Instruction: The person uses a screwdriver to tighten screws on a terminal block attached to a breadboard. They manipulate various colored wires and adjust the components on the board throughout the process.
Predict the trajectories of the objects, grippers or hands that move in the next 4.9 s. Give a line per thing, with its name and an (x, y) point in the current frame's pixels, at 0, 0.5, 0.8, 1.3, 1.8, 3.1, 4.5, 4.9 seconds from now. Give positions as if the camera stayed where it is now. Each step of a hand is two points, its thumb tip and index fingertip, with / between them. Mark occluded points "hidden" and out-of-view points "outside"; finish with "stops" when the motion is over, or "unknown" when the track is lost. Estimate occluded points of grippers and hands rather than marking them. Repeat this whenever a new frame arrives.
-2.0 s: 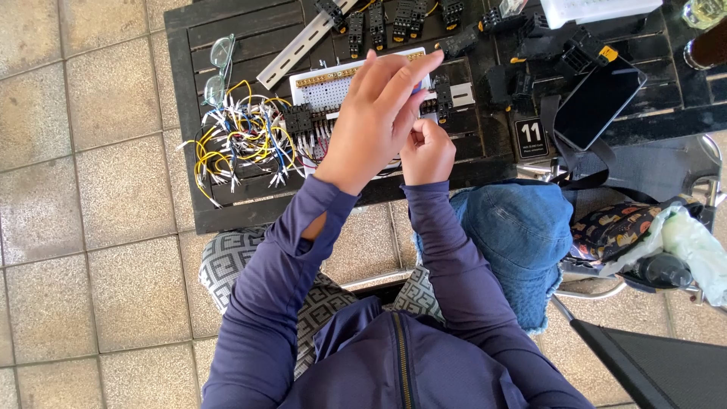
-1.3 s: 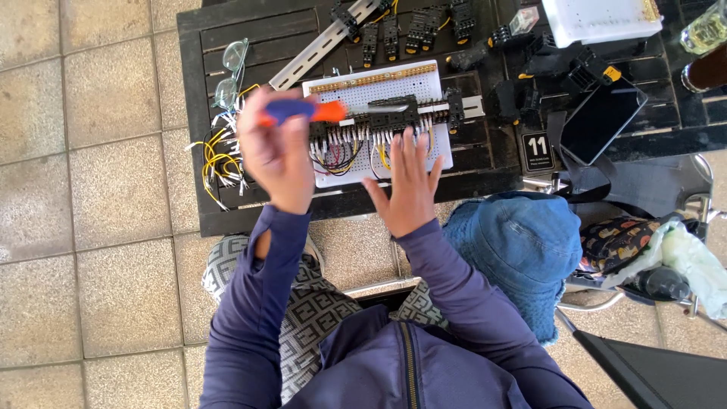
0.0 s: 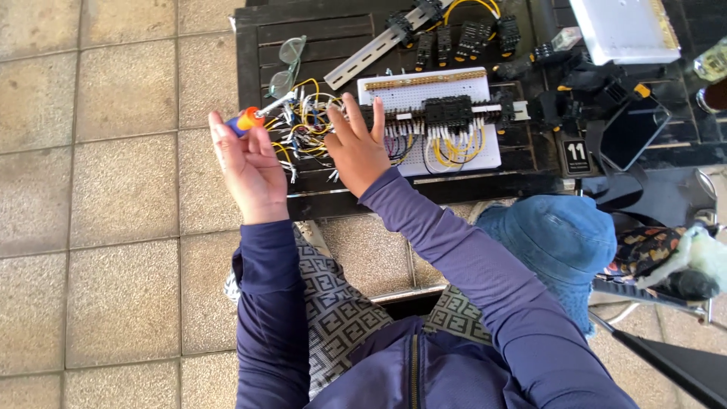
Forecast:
blue and orange screwdriver: (251, 117) (259, 122) (268, 120) (348, 139) (347, 139) (347, 140) (485, 91) (500, 93)
yellow wire with white ends: hidden (497, 126) (500, 137) (487, 135) stops
left hand: (217, 135)/(211, 117) (228, 134)/(224, 117) (240, 131)/(230, 118) (313, 139)/(295, 118) (315, 140)/(297, 118) (312, 142)/(294, 122) (483, 89)/(494, 60) (489, 87)/(523, 42)
right hand: (333, 143)/(332, 141) (468, 149)/(467, 146) (478, 153)/(477, 151) (466, 148)/(466, 148) (459, 150)/(457, 150) (461, 144)/(459, 147) stops

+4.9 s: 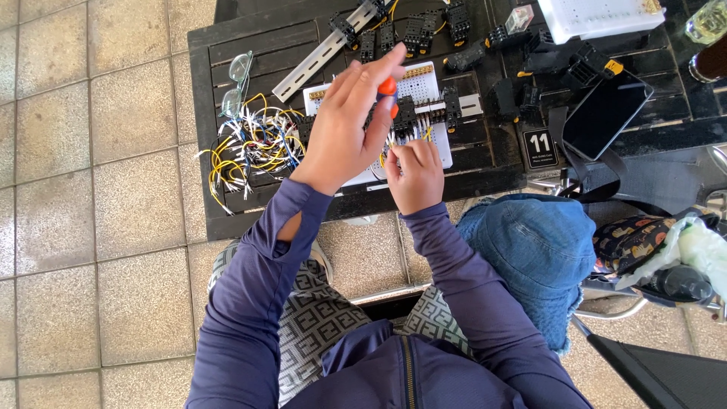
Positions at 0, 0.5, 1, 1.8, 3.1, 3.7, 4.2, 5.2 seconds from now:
blue and orange screwdriver: (391, 105) (391, 110) (387, 104) (388, 100) (398, 105) (444, 94) (447, 94) hidden
yellow wire with white ends: (427, 135) (406, 163) (411, 163) (412, 159) stops
left hand: (385, 98)/(397, 51) (379, 101)/(401, 60) (402, 104)/(405, 70) (402, 105)/(402, 63) (389, 102)/(404, 59) (436, 95)/(462, 59) (438, 95)/(466, 61) (464, 59)/(460, 44)
right hand: (395, 147)/(395, 155) (419, 141)/(425, 123) (430, 134)/(441, 121) (439, 129)/(448, 121) (437, 130)/(451, 115) (437, 127)/(445, 113) (437, 127)/(444, 114) (444, 131)/(452, 107)

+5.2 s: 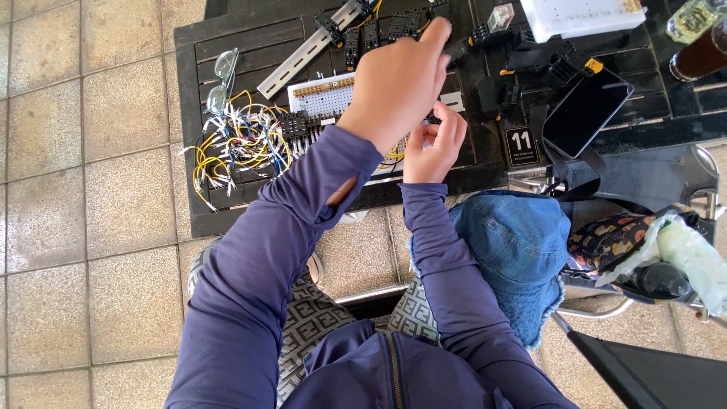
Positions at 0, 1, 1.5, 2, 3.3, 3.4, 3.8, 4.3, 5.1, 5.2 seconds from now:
blue and orange screwdriver: hidden hidden hidden (414, 82) (142, 119) (148, 118) (179, 111) (161, 116) (194, 116) (209, 118)
blue wire with white ends: hidden hidden hidden hidden hidden hidden hidden (274, 106) (372, 189) (379, 188)
left hand: (440, 56)/(436, 41) (422, 85)/(472, 40) (424, 74)/(434, 63) (419, 68)/(419, 63) (128, 138)/(143, 135) (133, 138)/(148, 135) (161, 129)/(174, 126) (146, 135)/(160, 132) (196, 144)/(183, 142) (209, 145)/(193, 141)
right hand: (426, 129)/(433, 105) (420, 129)/(450, 94) (418, 131)/(445, 102) (419, 132)/(441, 109) (267, 152)/(280, 150) (267, 152)/(279, 150) (267, 141)/(274, 146) (267, 119)/(273, 127) (358, 185)/(352, 174) (364, 184)/(359, 173)

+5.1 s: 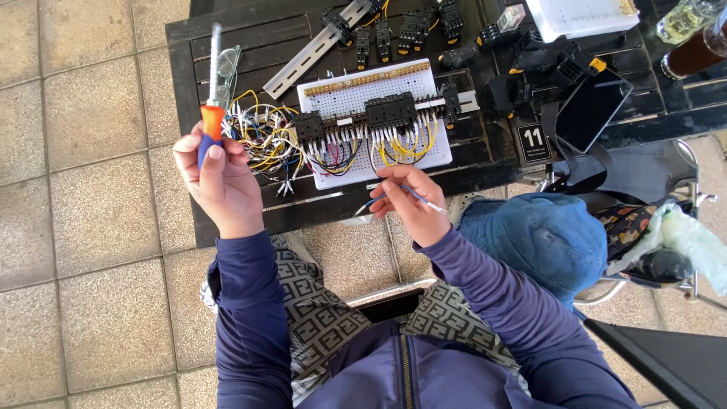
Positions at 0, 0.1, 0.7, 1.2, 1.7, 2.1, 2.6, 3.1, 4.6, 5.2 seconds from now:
blue and orange screwdriver: (212, 117) (230, 119) (369, 199) (378, 217) (381, 232) (386, 220) (380, 178) (394, 105) (418, 91) (415, 81)
blue wire with white ends: (400, 190) (406, 188) (420, 175) (396, 183) (411, 220) (415, 211) (422, 163) (414, 155) (411, 151) (409, 146)
left hand: (214, 147)/(200, 145) (231, 148)/(213, 144) (392, 191)/(382, 169) (399, 192)/(389, 199) (410, 207)/(397, 218) (405, 201)/(394, 198) (368, 163)/(369, 135) (400, 96)/(388, 78) (449, 85)/(415, 75) (428, 80)/(436, 36)
right hand: (386, 185)/(378, 175) (391, 184)/(385, 173) (399, 173)/(401, 163) (402, 171)/(386, 167) (398, 192)/(384, 182) (390, 186)/(389, 176) (420, 143)/(420, 133) (404, 147)/(404, 146) (404, 145)/(402, 149) (404, 140)/(402, 143)

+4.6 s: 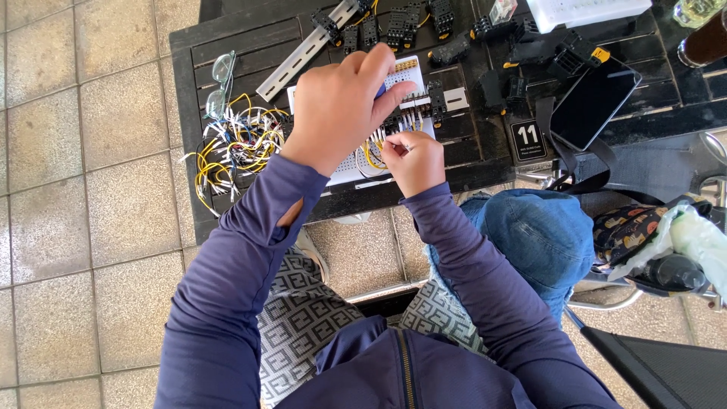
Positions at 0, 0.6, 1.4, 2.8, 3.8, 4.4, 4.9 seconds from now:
blue and orange screwdriver: (382, 91) (376, 81) (377, 95) (375, 101) (381, 83) (427, 75) (432, 76)
blue wire with white ends: (395, 149) (393, 144) (394, 142) (396, 142) (416, 146) stops
left hand: (412, 84)/(377, 75) (391, 79)/(392, 35) (371, 79)/(387, 43) (370, 84)/(380, 46) (378, 86)/(390, 48) (419, 78)/(443, 39) (425, 77)/(449, 41)
right hand: (388, 143)/(386, 147) (389, 138)/(387, 141) (388, 138)/(386, 140) (385, 138)/(386, 139) (434, 125)/(430, 129) (425, 128)/(421, 132) (425, 127)/(421, 133)

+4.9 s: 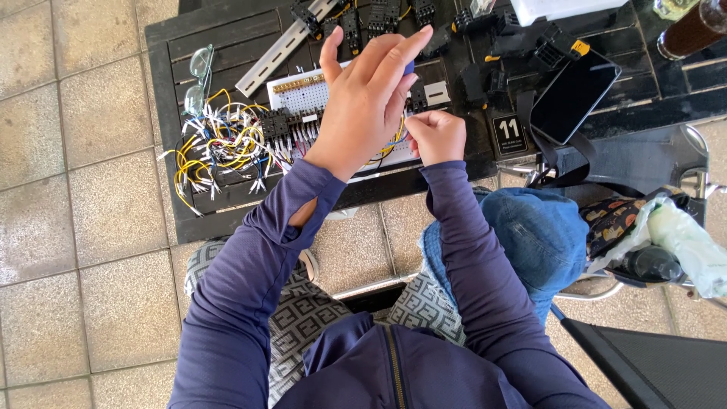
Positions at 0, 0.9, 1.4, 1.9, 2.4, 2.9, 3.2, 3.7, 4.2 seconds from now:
right hand: (408, 121)/(404, 127) (409, 119)/(407, 125) (409, 115)/(428, 114) (408, 122)/(405, 123) stops

